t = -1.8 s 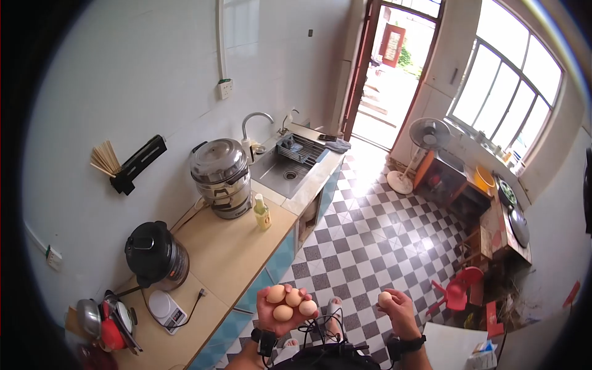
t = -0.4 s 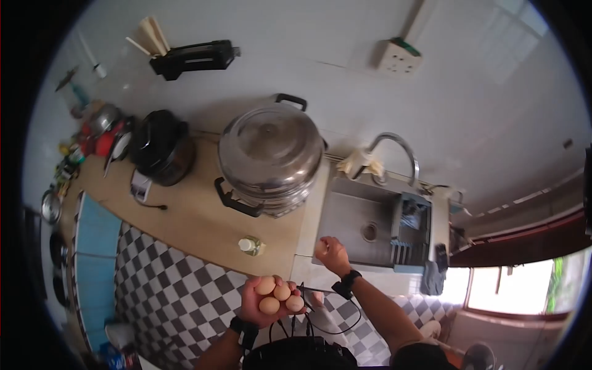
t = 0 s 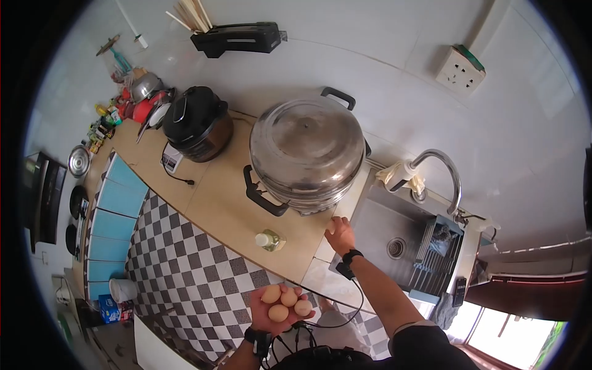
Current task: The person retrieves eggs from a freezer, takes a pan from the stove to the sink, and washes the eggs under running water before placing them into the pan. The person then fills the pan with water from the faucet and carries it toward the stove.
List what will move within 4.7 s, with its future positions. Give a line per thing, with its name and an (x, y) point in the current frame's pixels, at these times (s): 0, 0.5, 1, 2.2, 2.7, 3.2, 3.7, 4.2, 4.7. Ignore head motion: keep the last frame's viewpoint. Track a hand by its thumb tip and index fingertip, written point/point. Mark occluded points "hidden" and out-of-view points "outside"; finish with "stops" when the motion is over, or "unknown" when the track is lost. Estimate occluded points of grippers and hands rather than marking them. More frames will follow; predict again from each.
bunch of brown eggs: (285, 303) (312, 275) (320, 270) (334, 223) stops
left hand: (267, 287)/(285, 292) (298, 259)/(315, 264) (315, 255)/(325, 262) (335, 236)/(326, 229) (334, 235)/(326, 228) (318, 248)/(317, 232) (323, 234)/(322, 220) (320, 235)/(326, 220) (250, 307)/(252, 311)
right hand: (328, 231)/(332, 220) (334, 259)/(323, 254) (324, 275)/(322, 260) (344, 214)/(348, 203) (341, 214)/(346, 202) (350, 219)/(352, 206) (351, 222)/(351, 209) (366, 233)/(369, 218) (313, 261)/(316, 260)

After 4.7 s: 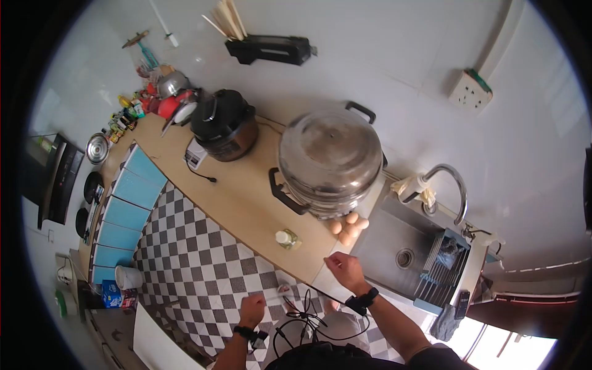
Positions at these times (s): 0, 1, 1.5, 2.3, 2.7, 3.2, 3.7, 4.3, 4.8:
small bottle of yellowish liquid: (288, 239) (168, 194) (137, 179) (112, 150) (115, 134) (118, 128) stops

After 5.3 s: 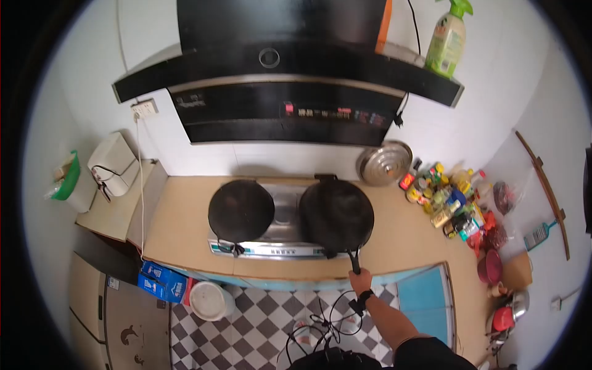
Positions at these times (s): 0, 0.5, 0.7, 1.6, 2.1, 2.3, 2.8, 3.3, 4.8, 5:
large black frying pan with long handle: (337, 216) (450, 241) (483, 278) (476, 366) outside hidden hidden hidden hidden hidden
left hand: (248, 369)/(248, 369) (285, 304)/(284, 307) (328, 270)/(328, 275) (326, 250)/(327, 251) (379, 304)/(376, 297) unknown
right hand: (353, 273)/(358, 277) (408, 312)/(409, 317) (435, 322)/(435, 329) outside outside unknown

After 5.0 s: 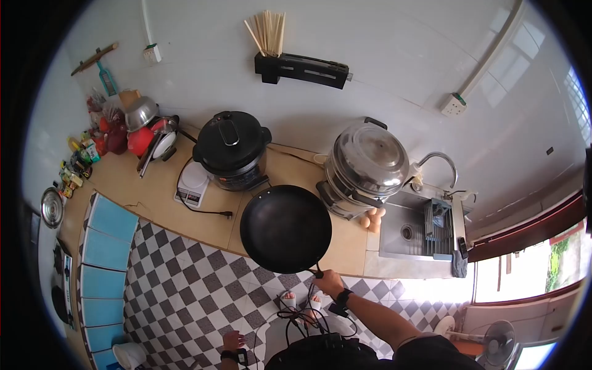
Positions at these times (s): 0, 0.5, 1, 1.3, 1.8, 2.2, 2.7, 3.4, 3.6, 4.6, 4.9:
brown egg: (374, 228) (374, 228) (374, 228) (374, 228) (374, 228) (374, 228) (376, 233) (390, 230) (395, 227) (427, 219) (424, 219)
left hand: (235, 331)/(238, 331) (249, 335)/(250, 335) (305, 357)/(304, 356) (330, 337)/(328, 337) (388, 256)/(386, 252) (386, 233)/(385, 225) (384, 235)/(384, 228) (399, 231)/(396, 222) (405, 227)/(401, 220) (431, 209)/(433, 210) (426, 210)/(429, 214)
right hand: (314, 279)/(319, 281) (313, 293)/(316, 283) (359, 327)/(357, 326) (387, 311)/(385, 309) (437, 264)/(436, 265) (428, 223)/(429, 217) (415, 195)/(421, 183) (415, 196)/(422, 185) (413, 199)/(420, 188) (434, 213)/(430, 211) (431, 213)/(432, 210)

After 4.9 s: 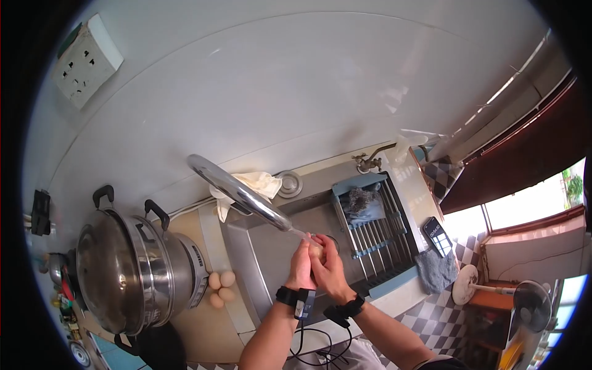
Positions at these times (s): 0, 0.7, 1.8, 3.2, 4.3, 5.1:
brown egg: (315, 251) (317, 248) (320, 247) (319, 253) (319, 253) (303, 237)
left hand: (308, 238)/(320, 239) (305, 240)/(318, 240) (312, 238)/(320, 237) (265, 197)/(266, 199) (266, 208)/(279, 216) (271, 233)/(279, 231)
right hand: (313, 250)/(317, 236) (313, 244)/(312, 239) (317, 242)/(312, 238) (320, 243)/(314, 242) (321, 245)/(315, 244) (304, 228)/(294, 228)

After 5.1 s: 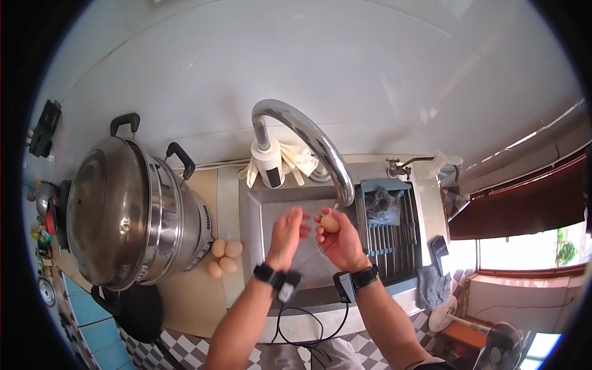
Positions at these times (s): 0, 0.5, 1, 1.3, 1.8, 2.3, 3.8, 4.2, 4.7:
brown egg: (329, 223) (335, 225) (332, 221) (330, 218) (337, 222) (307, 256) hidden hidden (143, 312)
brown egg: (228, 265) (228, 265) (228, 265) (228, 265) (228, 265) (228, 265) (223, 266) (309, 256) (333, 236)
left hand: (300, 210)/(305, 211) (300, 173)/(305, 176) (299, 173)/(305, 175) (300, 173)/(305, 176) (331, 223)/(342, 220) (318, 250)/(325, 252) (155, 309)/(152, 304) (151, 314)/(146, 303) (304, 266)/(303, 257)
right hand: (335, 213)/(324, 212) (336, 216)/(325, 217) (334, 215)/(323, 215) (333, 212)/(322, 213) (348, 217)/(334, 222) (333, 260)/(330, 249) (225, 278)/(220, 265) (310, 258)/(307, 248) (340, 227)/(329, 233)

